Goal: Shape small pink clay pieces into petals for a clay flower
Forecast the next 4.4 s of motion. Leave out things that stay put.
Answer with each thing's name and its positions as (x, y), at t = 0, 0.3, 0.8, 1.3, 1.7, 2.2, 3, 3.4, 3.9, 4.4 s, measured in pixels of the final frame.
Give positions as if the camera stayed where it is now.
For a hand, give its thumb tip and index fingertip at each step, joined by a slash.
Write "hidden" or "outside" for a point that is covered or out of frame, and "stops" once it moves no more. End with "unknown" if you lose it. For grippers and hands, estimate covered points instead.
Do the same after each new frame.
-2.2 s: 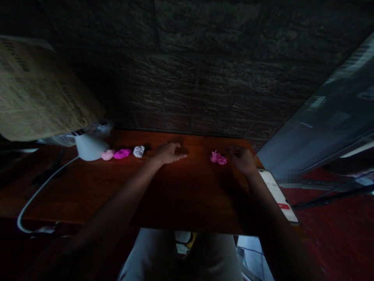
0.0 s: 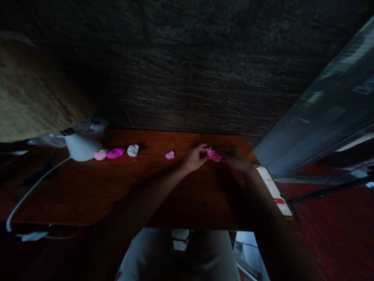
pink clay flower: (211, 153) (211, 153) (208, 152) (205, 149) (205, 150) (207, 149) (203, 148) (202, 148) (202, 149) (206, 150)
left hand: (208, 157)/(209, 146) (208, 157)/(210, 146) (207, 155)/(209, 145) (203, 153)/(206, 143) (203, 154)/(206, 144) (206, 154)/(208, 145) (201, 151)/(203, 143) (200, 152)/(203, 144) (201, 153)/(203, 144) (204, 156)/(206, 146)
right hand: (216, 152)/(212, 154) (216, 153)/(212, 154) (216, 153)/(211, 154) (209, 162)/(207, 158) (211, 152)/(208, 151) (217, 145)/(218, 147) (221, 149)/(218, 149) (217, 158)/(212, 149) (211, 159)/(208, 153) (211, 160)/(208, 154)

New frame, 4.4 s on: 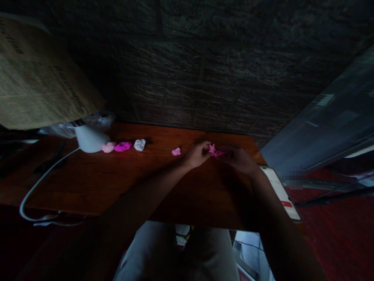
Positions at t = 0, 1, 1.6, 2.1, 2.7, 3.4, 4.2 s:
left hand: (211, 155)/(213, 145) (212, 154)/(213, 146) (215, 158)/(211, 143) (217, 161)/(213, 141) (217, 160)/(214, 143) (216, 161)/(213, 142) (192, 149)/(190, 142)
right hand: (218, 159)/(215, 153) (231, 154)/(226, 149) (224, 148)/(221, 149) (220, 147)/(217, 147) (218, 149)/(216, 148) (220, 148)/(219, 147) (231, 139)/(229, 149)

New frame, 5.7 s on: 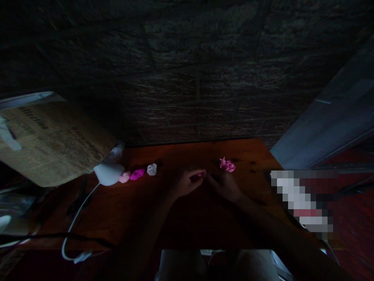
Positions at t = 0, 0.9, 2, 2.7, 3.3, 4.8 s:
pink clay lump: (200, 175) (202, 174) (200, 170) (199, 169) (182, 156) hidden
left hand: (203, 177)/(207, 172) (205, 182)/(207, 170) (203, 173)/(203, 171) (202, 171)/(201, 172) (181, 151)/(182, 158) (202, 174)/(202, 171)
right hand: (204, 174)/(204, 182) (205, 175)/(203, 179) (202, 173)/(201, 175) (203, 172)/(204, 178) (203, 170)/(201, 173) (206, 165)/(206, 170)

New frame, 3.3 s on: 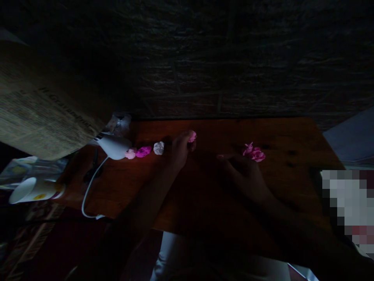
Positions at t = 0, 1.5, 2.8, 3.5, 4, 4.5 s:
pink clay lump: (192, 137) hidden (190, 146) stops
left hand: (192, 130)/(193, 139) (216, 160)/(217, 156) (221, 162)/(224, 155) (216, 155)/(218, 154) (220, 156)/(227, 151) (220, 158)/(225, 152)
right hand: (219, 158)/(215, 160) (224, 152)/(223, 156) (220, 159)/(218, 159) (219, 158)/(217, 160) (219, 161)/(218, 165) (220, 159)/(219, 164)

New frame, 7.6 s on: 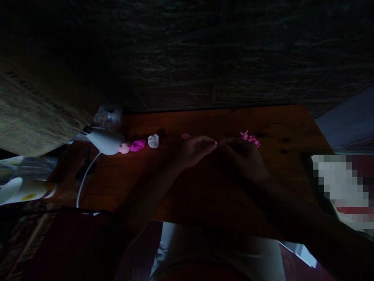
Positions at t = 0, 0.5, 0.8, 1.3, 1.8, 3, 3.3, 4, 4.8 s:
left hand: (216, 145)/(216, 145) (217, 145)/(217, 145) (218, 147)/(216, 147) (218, 150)/(211, 150) (219, 144)/(221, 148) (219, 146)/(218, 147) (217, 144)/(219, 147) (217, 143)/(213, 150) (217, 143)/(225, 141)
right hand: (217, 143)/(215, 147) (214, 148)/(213, 153) (213, 148)/(213, 154) (215, 149)/(211, 153) (213, 153)/(214, 157) (213, 153)/(217, 155) (212, 151)/(215, 153) (212, 154)/(212, 154) (215, 149)/(213, 155)

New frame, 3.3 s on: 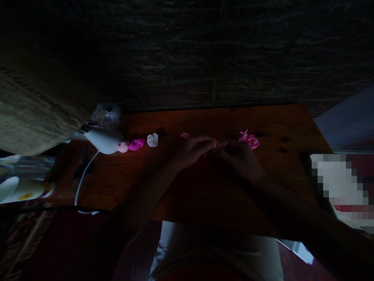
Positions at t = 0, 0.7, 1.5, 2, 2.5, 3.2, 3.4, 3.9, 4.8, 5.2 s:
left hand: (217, 143)/(218, 146) (217, 142)/(213, 149) (217, 142)/(224, 140) (219, 144)/(217, 147) (216, 141)/(217, 144) (217, 143)/(217, 149) (220, 147)/(220, 146) (218, 144)/(222, 143) (218, 143)/(221, 143) (219, 145)/(215, 144)

